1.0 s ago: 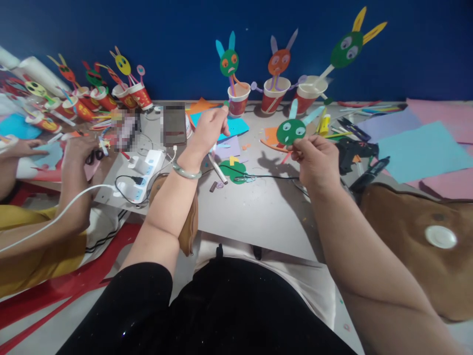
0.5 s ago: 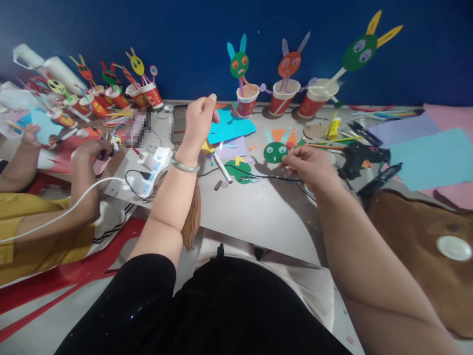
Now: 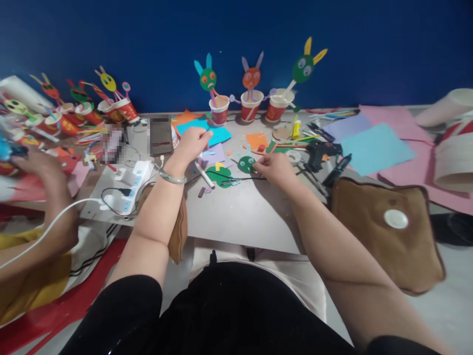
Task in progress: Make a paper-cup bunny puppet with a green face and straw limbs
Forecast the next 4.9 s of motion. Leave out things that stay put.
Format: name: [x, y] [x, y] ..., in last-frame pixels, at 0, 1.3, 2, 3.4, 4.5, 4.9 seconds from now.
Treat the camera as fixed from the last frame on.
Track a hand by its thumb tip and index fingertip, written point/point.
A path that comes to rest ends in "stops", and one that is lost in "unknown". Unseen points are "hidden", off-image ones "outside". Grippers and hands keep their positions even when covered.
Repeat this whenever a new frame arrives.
black hot glue gun: [322, 153] [312, 135] [311, 150] [324, 164] stops
left hand: [209, 132]/[206, 146] [240, 149]/[242, 148] [241, 156]/[244, 158] [245, 188]/[241, 184] [247, 177]/[245, 178] [248, 176]/[247, 177]
right hand: [256, 165]/[256, 170] [325, 106]/[332, 109] [301, 133]/[309, 133] [313, 134]/[310, 136] [323, 118]/[328, 114] [317, 121]/[320, 115]

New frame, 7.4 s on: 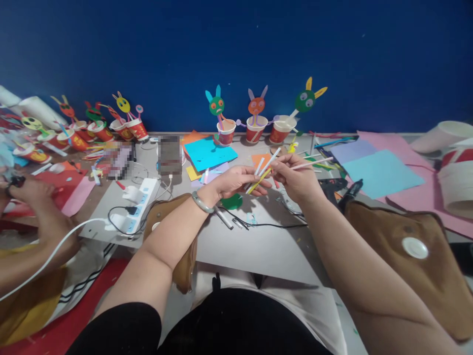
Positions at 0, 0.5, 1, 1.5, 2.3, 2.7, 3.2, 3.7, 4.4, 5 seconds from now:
bunch of white straws: [267, 166] [259, 164] [261, 171] [262, 178] [256, 167] [261, 173] [263, 175] [254, 172] [252, 179] [253, 165]
yellow straw: [260, 180] [261, 172] [262, 180] [261, 187] [262, 175] [257, 188] [260, 187] [264, 180] [302, 178] [302, 178]
left hand: [262, 179]/[271, 178] [262, 177]/[265, 174] [264, 182]/[270, 179] [264, 186]/[271, 186] [261, 175]/[266, 173] [264, 181]/[270, 184] [262, 187]/[271, 190] [258, 180]/[263, 180] [259, 190]/[264, 191] [259, 162]/[253, 166]
right hand: [264, 161]/[276, 164] [275, 164]/[281, 166] [267, 166]/[272, 173] [264, 170]/[270, 174] [267, 172]/[268, 169] [264, 171]/[266, 175] [261, 173]/[267, 177] [266, 164]/[272, 169] [258, 183]/[261, 191] [254, 169]/[257, 182]

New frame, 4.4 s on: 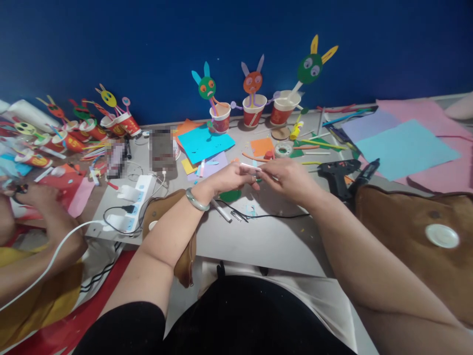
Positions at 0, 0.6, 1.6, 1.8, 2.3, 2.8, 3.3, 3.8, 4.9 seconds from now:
bunch of white straws: [251, 169] [250, 154] [259, 170] [257, 167] [252, 155] [258, 162] [253, 165] [253, 166] [250, 168]
left hand: [259, 180]/[264, 181] [257, 149]/[249, 155] [269, 161]/[262, 170] [266, 153]/[259, 163] [262, 155]/[255, 164] [247, 155]/[241, 145] [258, 158]/[253, 155] [264, 153]/[261, 161] [263, 149]/[262, 163]
right hand: [256, 172]/[261, 181] [249, 159]/[255, 172] [255, 158]/[257, 180] [251, 159]/[255, 181] [247, 163]/[256, 177] [250, 160]/[253, 172] [248, 166]/[250, 175] [247, 166]/[248, 175] [248, 165]/[247, 179]

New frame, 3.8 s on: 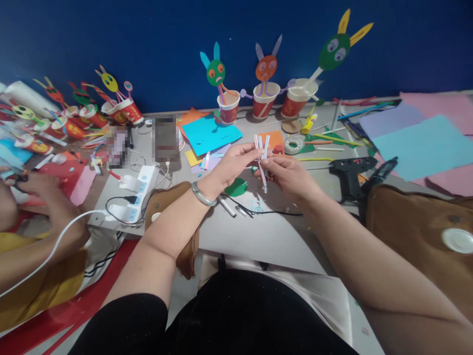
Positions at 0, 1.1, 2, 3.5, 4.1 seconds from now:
right hand: [257, 159]/[256, 169] [258, 159]/[255, 173] [255, 164]/[253, 177] stops

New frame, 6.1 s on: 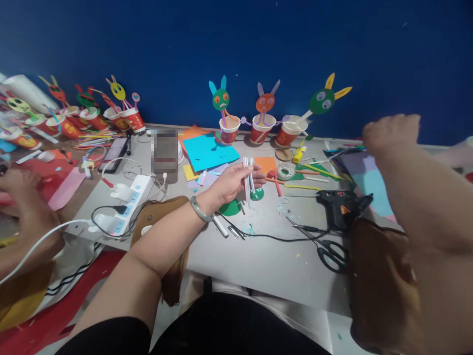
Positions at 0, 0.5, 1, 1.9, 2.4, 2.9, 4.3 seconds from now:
bunch of white straws: [248, 177] [253, 182] [253, 185] [256, 182] [248, 178] [259, 189] [254, 188]
red bendy straw: [320, 148] [297, 179] [272, 186] [267, 183] [258, 175] [266, 186] [262, 186]
left hand: [253, 167]/[260, 168] [258, 170]/[268, 171] [267, 170]/[273, 175] [267, 165]/[263, 172] [253, 159]/[255, 164] [272, 171]/[275, 174] [266, 167]/[260, 174]
right hand: [371, 128]/[374, 138] [288, 179]/[289, 176] [268, 187]/[277, 186] [251, 193]/[264, 199] [292, 181]/[304, 180] [258, 198]/[267, 209] [267, 195]/[268, 209]

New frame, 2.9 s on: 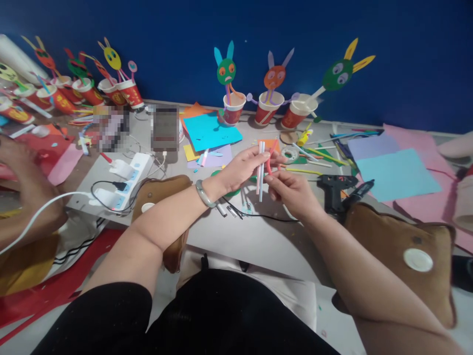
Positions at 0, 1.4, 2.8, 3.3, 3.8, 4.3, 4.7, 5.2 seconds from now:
bunch of white straws: [261, 170] [256, 168] [254, 167] [265, 176] [264, 186] stops
red bendy straw: [269, 166] [265, 166] [265, 171] [272, 182] [269, 195] [271, 200] stops
left hand: [276, 151]/[280, 154] [271, 146]/[264, 153] [262, 144]/[261, 147] [287, 161]/[279, 171] [289, 172]/[288, 179] [287, 179]/[286, 190] [292, 179]/[283, 192] [295, 181]/[286, 191]
right hand: [260, 176]/[268, 190] [269, 173]/[268, 190] [283, 165]/[274, 189] [286, 167]/[279, 167] [282, 168]/[283, 172] [281, 169]/[284, 174] [283, 169]/[282, 175] [281, 174]/[274, 167]

